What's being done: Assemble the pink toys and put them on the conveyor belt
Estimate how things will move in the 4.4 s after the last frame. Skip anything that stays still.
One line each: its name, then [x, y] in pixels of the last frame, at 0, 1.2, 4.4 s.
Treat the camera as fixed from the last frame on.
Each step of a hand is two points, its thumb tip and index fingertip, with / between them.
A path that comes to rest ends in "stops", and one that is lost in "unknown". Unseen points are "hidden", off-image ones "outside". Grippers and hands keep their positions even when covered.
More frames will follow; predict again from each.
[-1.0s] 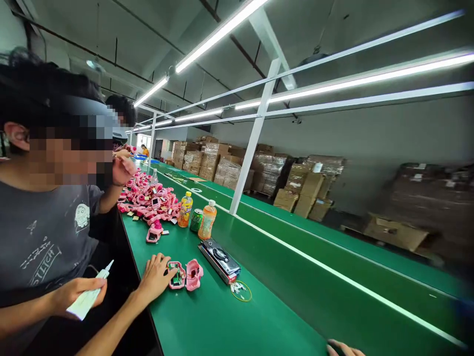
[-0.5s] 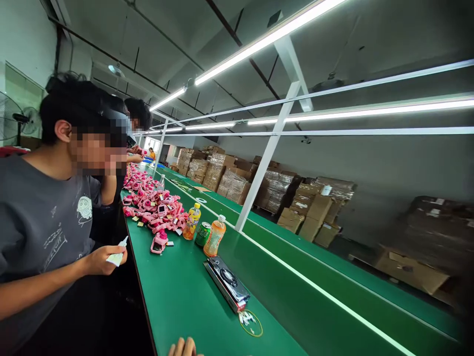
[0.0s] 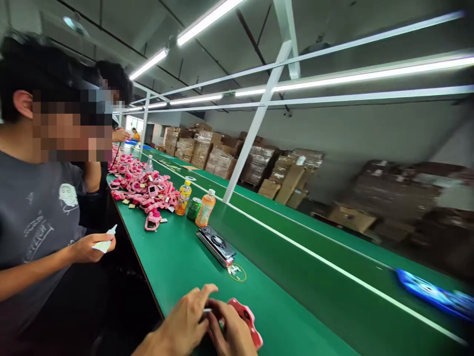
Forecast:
pink toy camera: [238, 321] [213, 338] [228, 354]
left hand: [208, 324]/[219, 295] [213, 311]/[215, 295] unknown
right hand: [207, 310]/[201, 306] [212, 302]/[209, 307] outside/[215, 345]

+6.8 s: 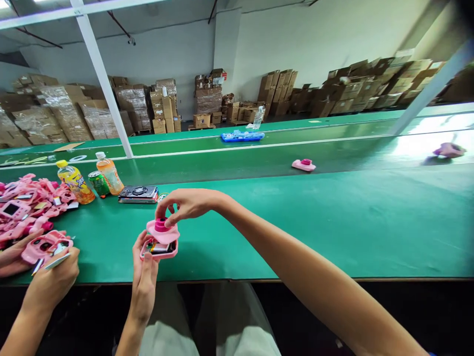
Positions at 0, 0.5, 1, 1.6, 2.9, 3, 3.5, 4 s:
pink toy camera: [161, 240] [168, 236] [173, 233] [179, 235] [204, 164] [205, 161] [208, 166] [208, 166]
right hand: [165, 227]/[158, 227] [161, 221]/[176, 228] [174, 243]/[173, 243] [190, 238]/[192, 237] [212, 174]/[218, 170] [212, 175]/[219, 170] [195, 186]/[194, 185] [198, 184]/[201, 185]

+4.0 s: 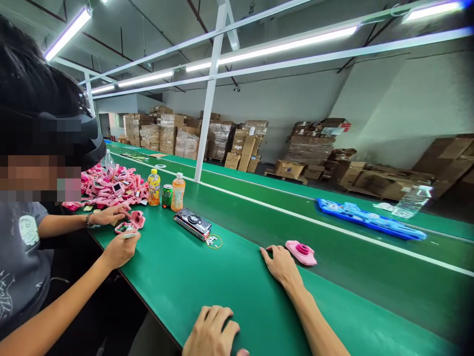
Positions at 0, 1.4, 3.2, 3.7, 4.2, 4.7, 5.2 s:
pink toy camera: [130, 222] [130, 222] [130, 222] [195, 286] [216, 314] [212, 315] [199, 295]
right hand: [262, 248]/[265, 250] [261, 252]/[264, 249] [224, 266]/[221, 268] [204, 282]/[203, 284] [209, 275]/[208, 277] [208, 283]/[203, 284] [216, 326]/[217, 329]

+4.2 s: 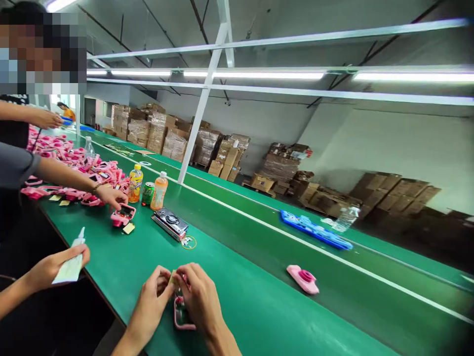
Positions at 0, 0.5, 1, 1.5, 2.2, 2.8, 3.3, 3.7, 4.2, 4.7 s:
pink toy camera: [183, 309] [183, 307] [175, 292] [180, 299] [181, 296] [183, 291] [182, 293] [181, 292] [181, 289] [186, 298]
left hand: [177, 275]/[172, 280] [178, 283]/[173, 285] [165, 278]/[165, 268] [177, 323]/[182, 293] [181, 339]/[189, 286] [177, 309]/[188, 295] [175, 288]/[180, 288] [174, 289]/[178, 295] [176, 316]/[189, 304] [180, 318]/[195, 302]
right hand: [181, 271]/[179, 272] [179, 279]/[174, 280] [181, 318]/[182, 321] unknown

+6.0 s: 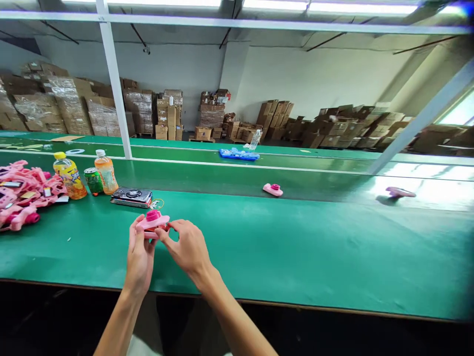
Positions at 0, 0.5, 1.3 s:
pink toy camera: [153, 224] [159, 225] [188, 244]
left hand: [142, 223]/[145, 217] [57, 208]/[52, 194] [173, 236]/[172, 232]
right hand: [156, 230]/[163, 230] [168, 230]/[168, 227] [201, 243]/[195, 239]

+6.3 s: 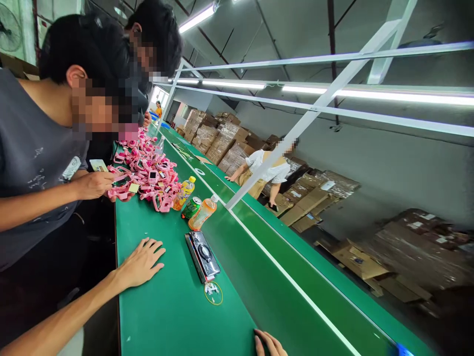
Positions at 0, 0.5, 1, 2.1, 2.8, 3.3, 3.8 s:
pink toy camera: hidden [131, 205] [131, 205] outside outside outside outside
left hand: [161, 263]/[165, 253] [160, 259]/[166, 257] [135, 237]/[136, 247] [175, 326]/[178, 315] outside [198, 352]/outside outside

